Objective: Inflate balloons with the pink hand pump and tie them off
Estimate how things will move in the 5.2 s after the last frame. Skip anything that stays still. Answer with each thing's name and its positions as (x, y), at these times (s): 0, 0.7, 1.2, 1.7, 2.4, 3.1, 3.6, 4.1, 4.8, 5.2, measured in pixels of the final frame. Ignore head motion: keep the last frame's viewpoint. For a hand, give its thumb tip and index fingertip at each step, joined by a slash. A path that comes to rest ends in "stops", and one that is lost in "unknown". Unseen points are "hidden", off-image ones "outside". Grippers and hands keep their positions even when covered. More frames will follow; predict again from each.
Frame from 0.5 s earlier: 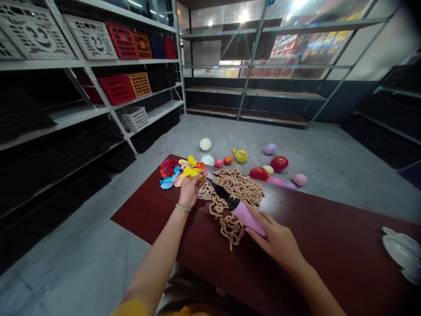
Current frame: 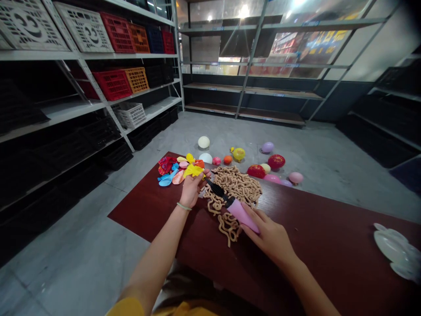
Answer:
yellow balloon: (193, 170) (206, 175) (208, 171) (167, 154) (181, 142) (199, 152) (192, 149) (164, 137) (172, 140) (195, 148)
left hand: (204, 173)/(203, 167) (213, 170)/(222, 173) (212, 165)/(218, 172) (182, 147)/(188, 156) (200, 151)/(202, 159) (215, 159)/(217, 169) (212, 162)/(214, 171) (188, 149)/(190, 156) (200, 147)/(200, 155) (220, 164)/(221, 172)
right hand: (245, 224)/(242, 203) (245, 221)/(245, 200) (247, 222)/(251, 206) (247, 225)/(248, 206) (245, 226)/(246, 206) (247, 225)/(248, 206) (250, 224)/(251, 207) (247, 226)/(247, 207) (248, 225)/(249, 205) (251, 224)/(253, 205)

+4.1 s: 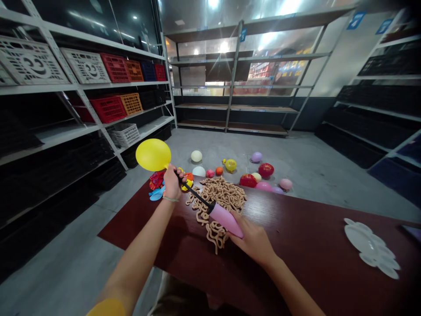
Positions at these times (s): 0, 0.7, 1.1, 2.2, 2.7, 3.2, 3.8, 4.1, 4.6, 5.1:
yellow balloon: (153, 154) (160, 157) (180, 162) (167, 161) (179, 169) (153, 149) (184, 164) (157, 148) (179, 167) (180, 167)
pink hand pump: (221, 216) (223, 213) (227, 214) (224, 217) (228, 214) (225, 213) (229, 211) (228, 214) (230, 212) (233, 213)
left hand: (175, 163)/(177, 170) (185, 161)/(185, 168) (202, 174)/(204, 182) (188, 169)/(189, 177) (201, 174)/(203, 181) (178, 159)/(179, 164) (200, 167)/(201, 175) (182, 160)/(183, 166) (200, 171)/(203, 179) (205, 174)/(208, 183)
right hand: (232, 230)/(230, 212) (233, 230)/(232, 210) (235, 228)/(235, 210) (232, 232)/(230, 213) (237, 228)/(236, 210) (236, 227)/(236, 210) (236, 226)/(236, 207) (237, 227)/(237, 209) (238, 226)/(238, 207) (241, 225)/(240, 208)

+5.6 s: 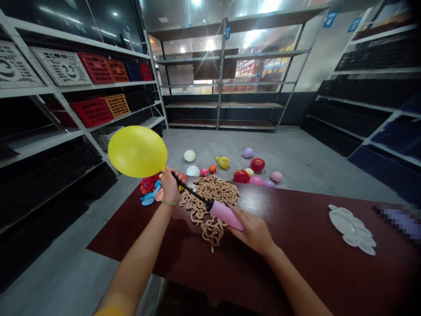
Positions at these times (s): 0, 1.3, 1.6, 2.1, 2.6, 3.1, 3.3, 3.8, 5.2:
yellow balloon: (137, 152) (180, 168) (143, 156) (178, 170) (156, 165) (160, 171) (186, 166) (206, 160) (264, 197)
left hand: (173, 166)/(174, 172) (198, 175)/(202, 183) (177, 164)/(180, 171) (201, 177)/(205, 185) (182, 170)/(186, 177) (187, 185)/(189, 193) (197, 192)/(198, 201) (208, 197)/(202, 206) (220, 199)/(219, 196)
right hand: (232, 225)/(230, 207) (233, 223)/(232, 204) (232, 224)/(230, 205) (233, 222)/(232, 205) (236, 222)/(235, 203) (238, 215)/(235, 200) (237, 217)/(234, 201) (230, 201)/(217, 184) (228, 202)/(221, 197)

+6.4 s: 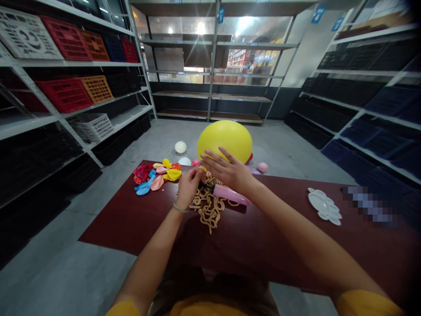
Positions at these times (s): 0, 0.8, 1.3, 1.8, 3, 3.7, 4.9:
yellow balloon: (225, 144) (186, 151) (214, 157) (237, 168) (237, 175) (234, 162) (229, 176)
short tan cord: hidden (219, 170) (232, 157) (206, 170) (216, 176) (221, 179) (225, 188)
left hand: (201, 170)/(203, 175) (190, 169)/(192, 172) (205, 174)/(206, 175) (212, 186)/(214, 189) (209, 171)/(210, 174) (214, 172)/(213, 176) (226, 190)/(225, 197)
right hand: (218, 172)/(200, 169) (219, 170)/(218, 172) (229, 146)/(226, 150) (211, 164)/(206, 164) (225, 176)/(222, 179) (228, 188)/(230, 192) (227, 180)/(234, 188)

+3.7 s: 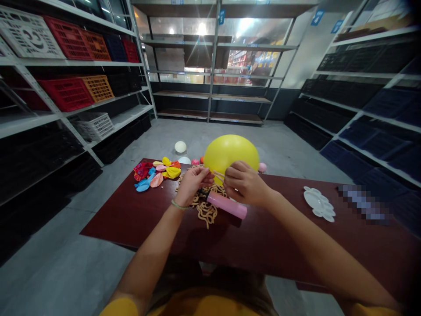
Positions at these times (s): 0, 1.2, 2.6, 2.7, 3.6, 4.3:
yellow balloon: (231, 159) (226, 172) (233, 177) (233, 177) (223, 159) (223, 158)
short tan cord: (218, 176) (222, 183) (217, 182) (216, 184) (212, 178) (211, 179)
left hand: (211, 168)/(210, 173) (222, 185)/(221, 193) (213, 180)/(212, 180) (214, 181)/(213, 181) (215, 175)/(212, 177) (213, 177)/(210, 177)
right hand: (224, 184)/(226, 187) (223, 175)/(230, 183) (225, 177)/(220, 181) (225, 173)/(218, 175) (217, 177)/(218, 177) (217, 181)/(217, 180)

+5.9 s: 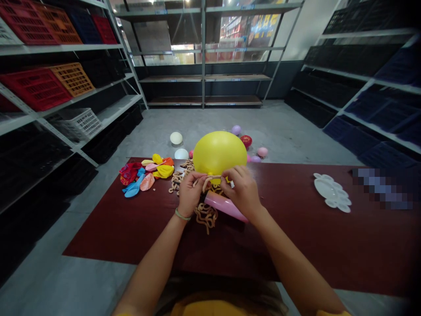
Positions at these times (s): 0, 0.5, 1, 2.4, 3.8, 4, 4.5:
yellow balloon: (220, 156) (222, 157) (223, 156) (213, 151) (256, 110) (251, 66) (251, 66)
short tan cord: (213, 177) (213, 175) (213, 180) (207, 168) hidden hidden hidden
left hand: (207, 176)/(206, 178) (205, 173)/(205, 177) (210, 176)/(209, 180) (202, 170)/(201, 172) (224, 131)/(212, 109) (219, 119)/(216, 114) (178, 157)/(182, 156)
right hand: (226, 176)/(224, 180) (223, 178)/(221, 168) (222, 179)/(219, 179) (231, 173)/(239, 155) (270, 141)/(305, 110) (276, 120)/(270, 115) (215, 159)/(209, 160)

